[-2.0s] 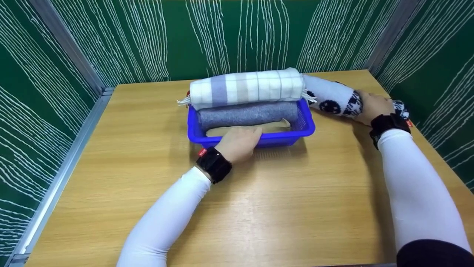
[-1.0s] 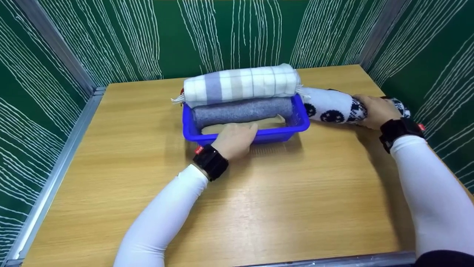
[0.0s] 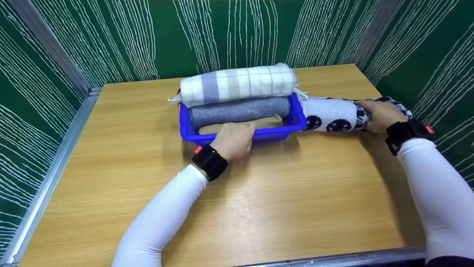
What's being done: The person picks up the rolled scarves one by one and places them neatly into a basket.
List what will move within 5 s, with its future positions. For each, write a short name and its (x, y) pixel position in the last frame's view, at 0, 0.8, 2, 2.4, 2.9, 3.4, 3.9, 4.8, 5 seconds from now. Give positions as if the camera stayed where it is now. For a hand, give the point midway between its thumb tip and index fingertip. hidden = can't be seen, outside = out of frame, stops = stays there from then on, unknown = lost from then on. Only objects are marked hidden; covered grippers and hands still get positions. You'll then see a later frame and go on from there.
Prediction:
rolled black-and-white smiley-face scarf: (352, 115) (354, 121) (351, 127) (350, 128) (349, 130) (347, 131) (344, 131) (345, 129) (346, 128)
left hand: (259, 133) (299, 127) (344, 140) (342, 139) (335, 138) (334, 144) (331, 142) (344, 135) (346, 132)
right hand: (370, 113) (372, 118) (372, 122) (370, 123) (368, 125) (365, 127) (365, 129) (367, 121) (368, 118)

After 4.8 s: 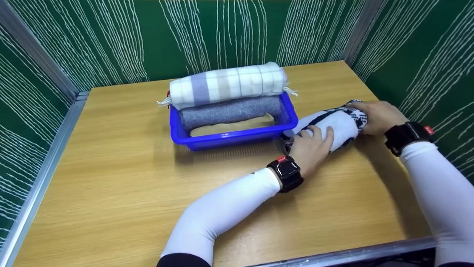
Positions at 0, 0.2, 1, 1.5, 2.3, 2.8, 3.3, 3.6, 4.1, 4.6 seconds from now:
rolled black-and-white smiley-face scarf: (336, 126) (337, 125) (340, 118) (341, 111) (339, 103) (334, 100) (322, 100) (314, 101) (297, 102) (282, 104)
left hand: (335, 132) (337, 129) (343, 124) (345, 124) (338, 125) (332, 122) (317, 117) (305, 115) (287, 114) (268, 110)
right hand: (357, 117) (358, 114) (362, 105) (364, 95) (359, 87) (355, 83) (347, 81) (343, 84) (331, 85) (322, 89)

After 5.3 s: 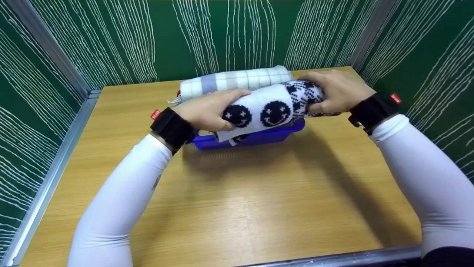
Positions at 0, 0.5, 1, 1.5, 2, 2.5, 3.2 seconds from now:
rolled black-and-white smiley-face scarf: (270, 108) (258, 107) (248, 108) (243, 111) (240, 112) stops
left hand: (254, 110) (238, 109) (224, 107) (216, 110) (218, 111) (217, 114) (216, 117)
right hand: (312, 95) (301, 95) (290, 97) (281, 101) (278, 103) (276, 108) (283, 110)

